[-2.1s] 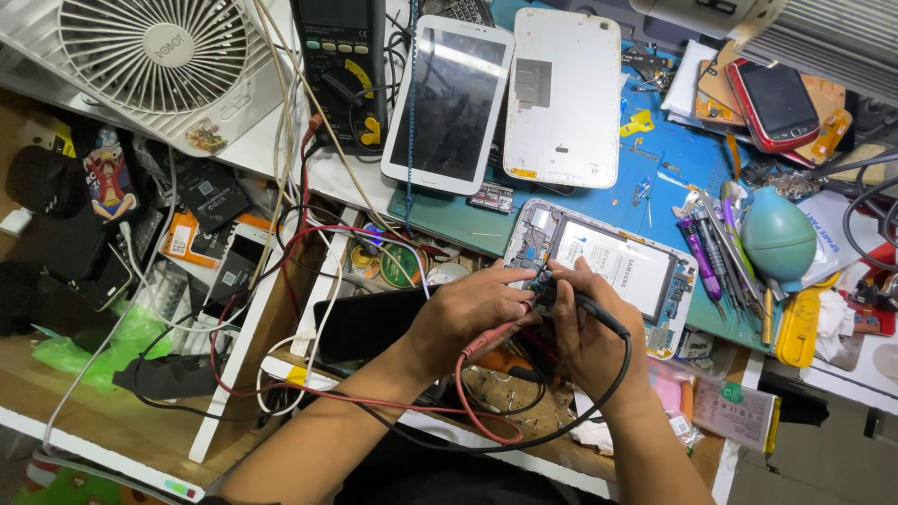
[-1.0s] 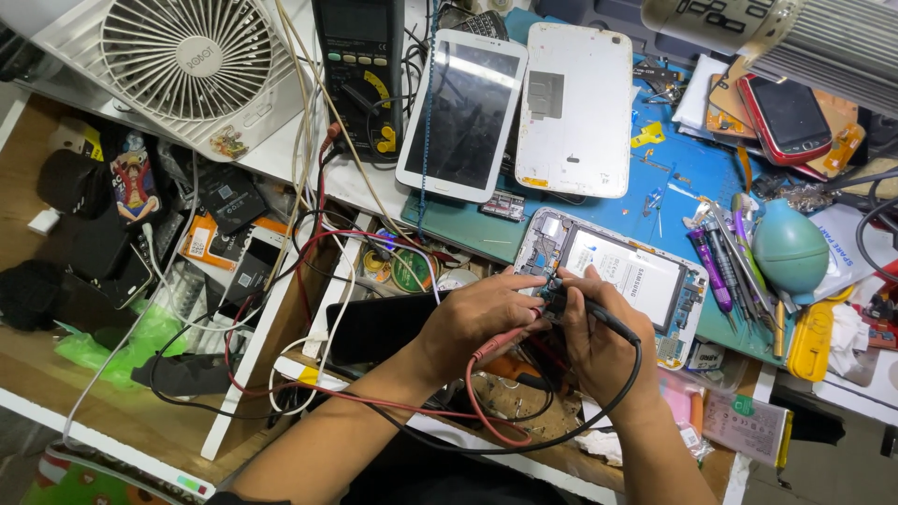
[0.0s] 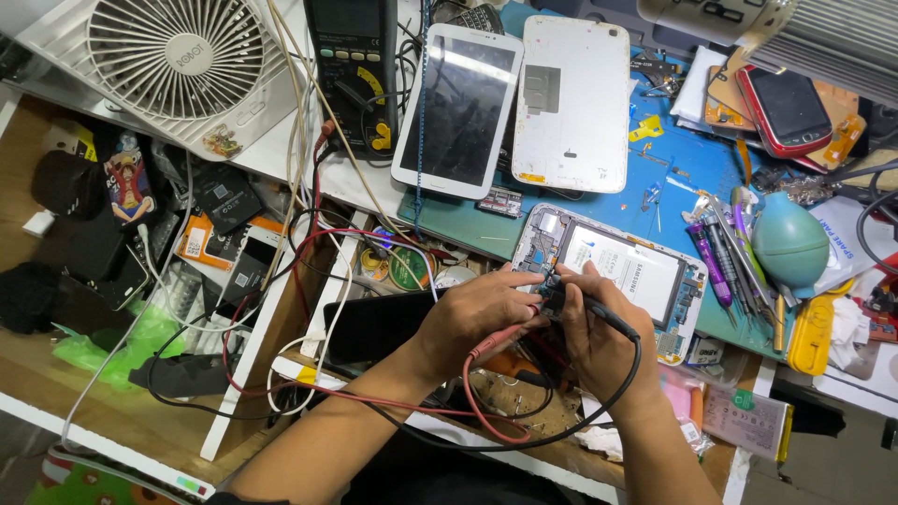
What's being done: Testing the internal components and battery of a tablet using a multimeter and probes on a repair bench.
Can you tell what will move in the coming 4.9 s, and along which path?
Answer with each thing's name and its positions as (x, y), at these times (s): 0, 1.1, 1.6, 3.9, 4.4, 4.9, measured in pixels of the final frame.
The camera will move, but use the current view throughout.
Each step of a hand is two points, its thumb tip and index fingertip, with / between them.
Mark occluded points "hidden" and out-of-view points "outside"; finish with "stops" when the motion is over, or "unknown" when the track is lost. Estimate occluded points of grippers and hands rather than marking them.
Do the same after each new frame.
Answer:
red test probe with lead: (498, 337) (539, 345) (527, 343) hidden hidden hidden
black test probe with lead: (603, 314) (552, 367) (496, 361) hidden hidden hidden
left hand: (541, 322)/(532, 322) (564, 364)/(536, 274) (177, 268)/(347, 264) unknown
right hand: (567, 289)/(563, 287) (529, 341)/(552, 332) (498, 386)/(521, 359) unknown

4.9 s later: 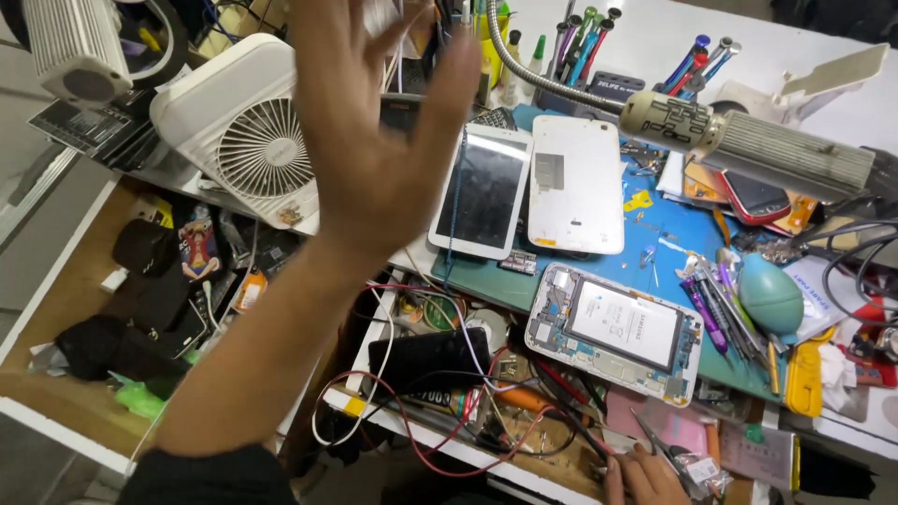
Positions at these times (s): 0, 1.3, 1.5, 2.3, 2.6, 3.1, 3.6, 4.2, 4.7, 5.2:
red test probe with lead: hidden hidden (604, 454) hidden hidden hidden (625, 464) stops
black test probe with lead: hidden hidden (595, 452) hidden hidden hidden (614, 466) stops
beige power leads with alligator clips: hidden (314, 124) (303, 158) (202, 299) (246, 281) (245, 274) (271, 271) (320, 253) (323, 264) (340, 240)
right hand: (614, 460)/(610, 460) (613, 465)/(613, 465) (612, 466)/(615, 464) (522, 410)/(523, 396) (426, 316)/(434, 316) (397, 312)/(387, 305) (387, 383)/(384, 370) (409, 398)/(414, 405) (491, 321)/(474, 296) (433, 354)/(435, 322)

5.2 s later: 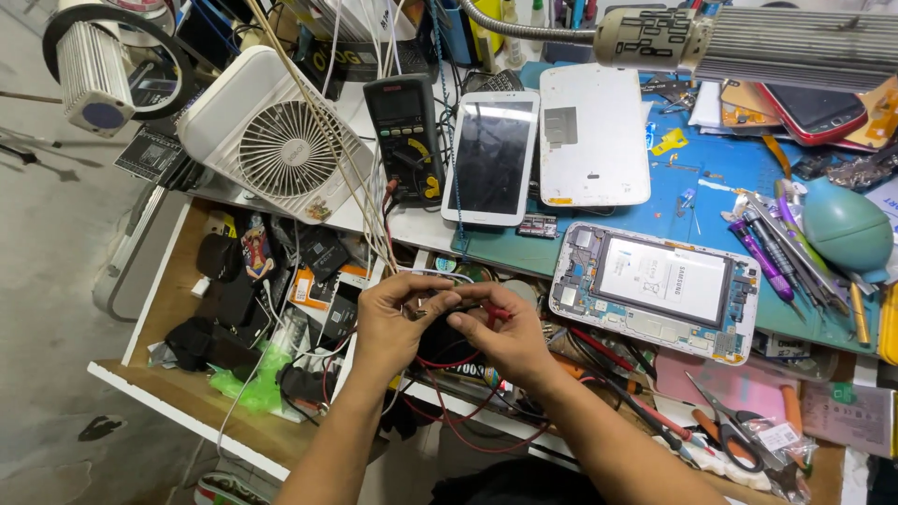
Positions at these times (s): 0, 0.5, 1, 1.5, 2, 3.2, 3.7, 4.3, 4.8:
beige power leads with alligator clips: (369, 224) (367, 230) (345, 229) (331, 228) (333, 229) (335, 232) (361, 214) (372, 217) (367, 221)
left hand: (462, 297)/(453, 279) (450, 295)/(453, 261) (429, 285)/(433, 285) (435, 282)/(438, 271) (437, 284)/(437, 278) (434, 294)/(437, 289) (411, 280)/(406, 253) (443, 286)/(449, 276) (447, 283)/(455, 280)
right hand: (448, 319)/(449, 289) (468, 301)/(466, 281) (477, 291)/(468, 275) (481, 285)/(470, 271) (479, 284)/(468, 271) (473, 295)/(459, 286) (473, 295)/(473, 261) (479, 291)/(483, 273) (475, 291)/(477, 272)

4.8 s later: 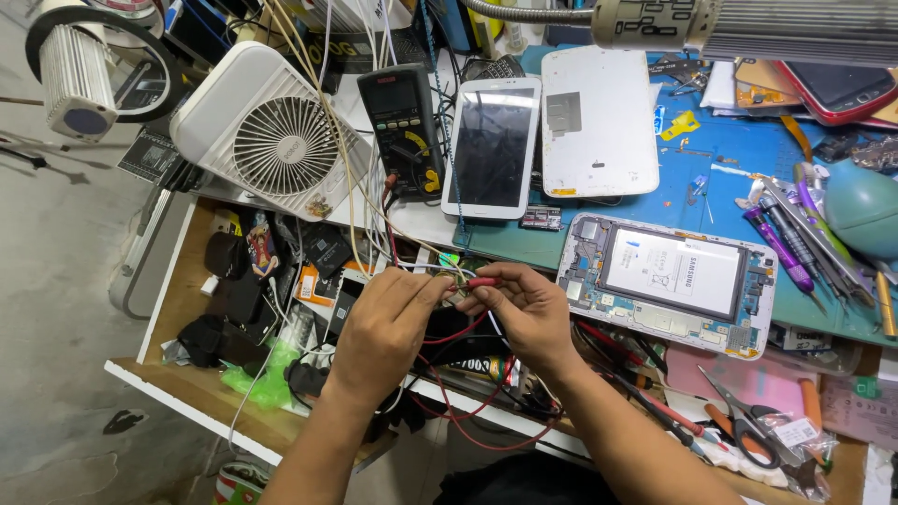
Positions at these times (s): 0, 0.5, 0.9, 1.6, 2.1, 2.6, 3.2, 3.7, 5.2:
red test probe with lead: (676, 417) (676, 417) (676, 417) (676, 417) (676, 417) (676, 417) (676, 417) (676, 417) (647, 402)
black test probe with lead: (665, 421) (665, 421) (665, 421) (665, 421) (665, 421) (665, 421) (665, 421) hidden (668, 385)
beige power leads with alligator clips: (361, 222) (364, 219) (361, 220) (359, 221) (358, 224) (355, 223) (358, 221) (317, 203) (340, 195)
left hand: (445, 284)/(453, 280) (450, 285)/(456, 283) (444, 291)/(446, 284) (439, 294)/(444, 289) (445, 293)/(446, 288) (441, 291)/(448, 289) (443, 289)/(453, 288) (378, 280)/(390, 263) (500, 357)/(531, 341)
right hand: (477, 289)/(478, 269) (473, 293)/(472, 277) (469, 296)/(469, 277) (467, 299)/(465, 282) (478, 292)/(476, 278) (483, 294)/(481, 279) (474, 297)/(475, 282) (470, 301)/(471, 265) (692, 414)/(682, 397)

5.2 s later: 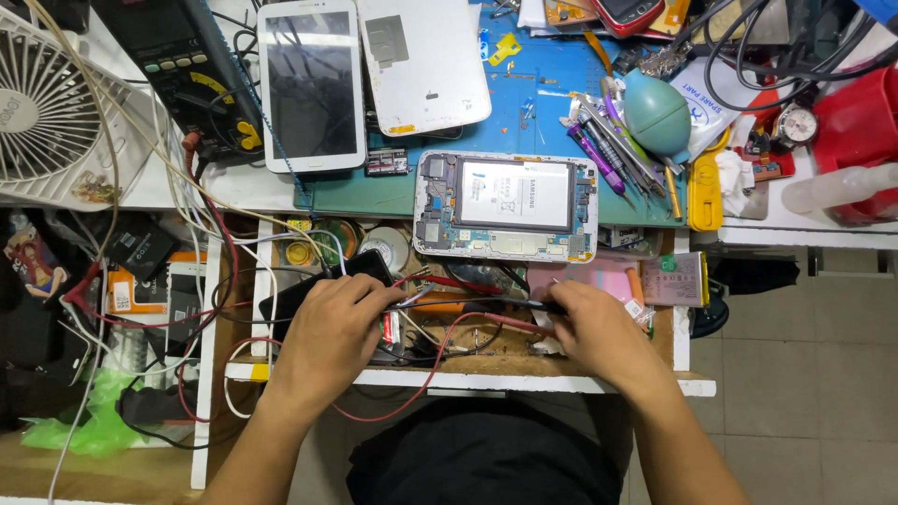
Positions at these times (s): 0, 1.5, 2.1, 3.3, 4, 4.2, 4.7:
red test probe with lead: (519, 324) (461, 311) (544, 282) hidden (575, 377) (505, 320) (337, 151)
black test probe with lead: (533, 304) (466, 334) (550, 296) hidden (595, 376) (542, 335) (558, 188)
left hand: (374, 319)/(401, 295) (371, 321)/(373, 283) (291, 366)/(278, 333) (286, 391)/(251, 315) (532, 337)/(565, 308) (489, 276)/(508, 267) (366, 186)/(362, 143)
right hand: (556, 324)/(547, 311) (513, 314)/(504, 313) (584, 289)/(586, 286) unknown

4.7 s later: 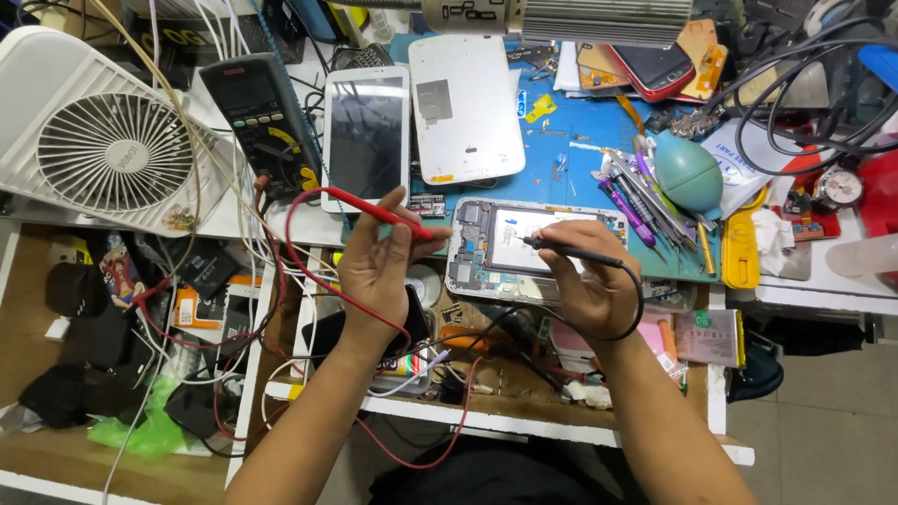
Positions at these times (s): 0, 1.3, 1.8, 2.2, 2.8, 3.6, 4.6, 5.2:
red test probe with lead: (382, 213) (544, 295) (562, 387) (580, 339) (546, 349) (527, 360) (618, 266) (594, 273)
black test probe with lead: (575, 252) (282, 321) (363, 253) (382, 251) (393, 255) (384, 255) (372, 255) (370, 256)
left hand: (405, 236)/(404, 198) (337, 272)/(337, 269) (428, 251)/(420, 223) (458, 259)/(451, 248) (450, 258)/(454, 246) (450, 261)/(450, 253) (437, 256)/(434, 245) (438, 256)/(435, 244)
right hand: (541, 249)/(543, 235) (538, 295)/(535, 266) (550, 335)/(547, 323) (550, 311)/(565, 285) (550, 308)/(541, 293) (531, 314)/(523, 296) (633, 265)/(618, 225) (630, 263)/(613, 227)

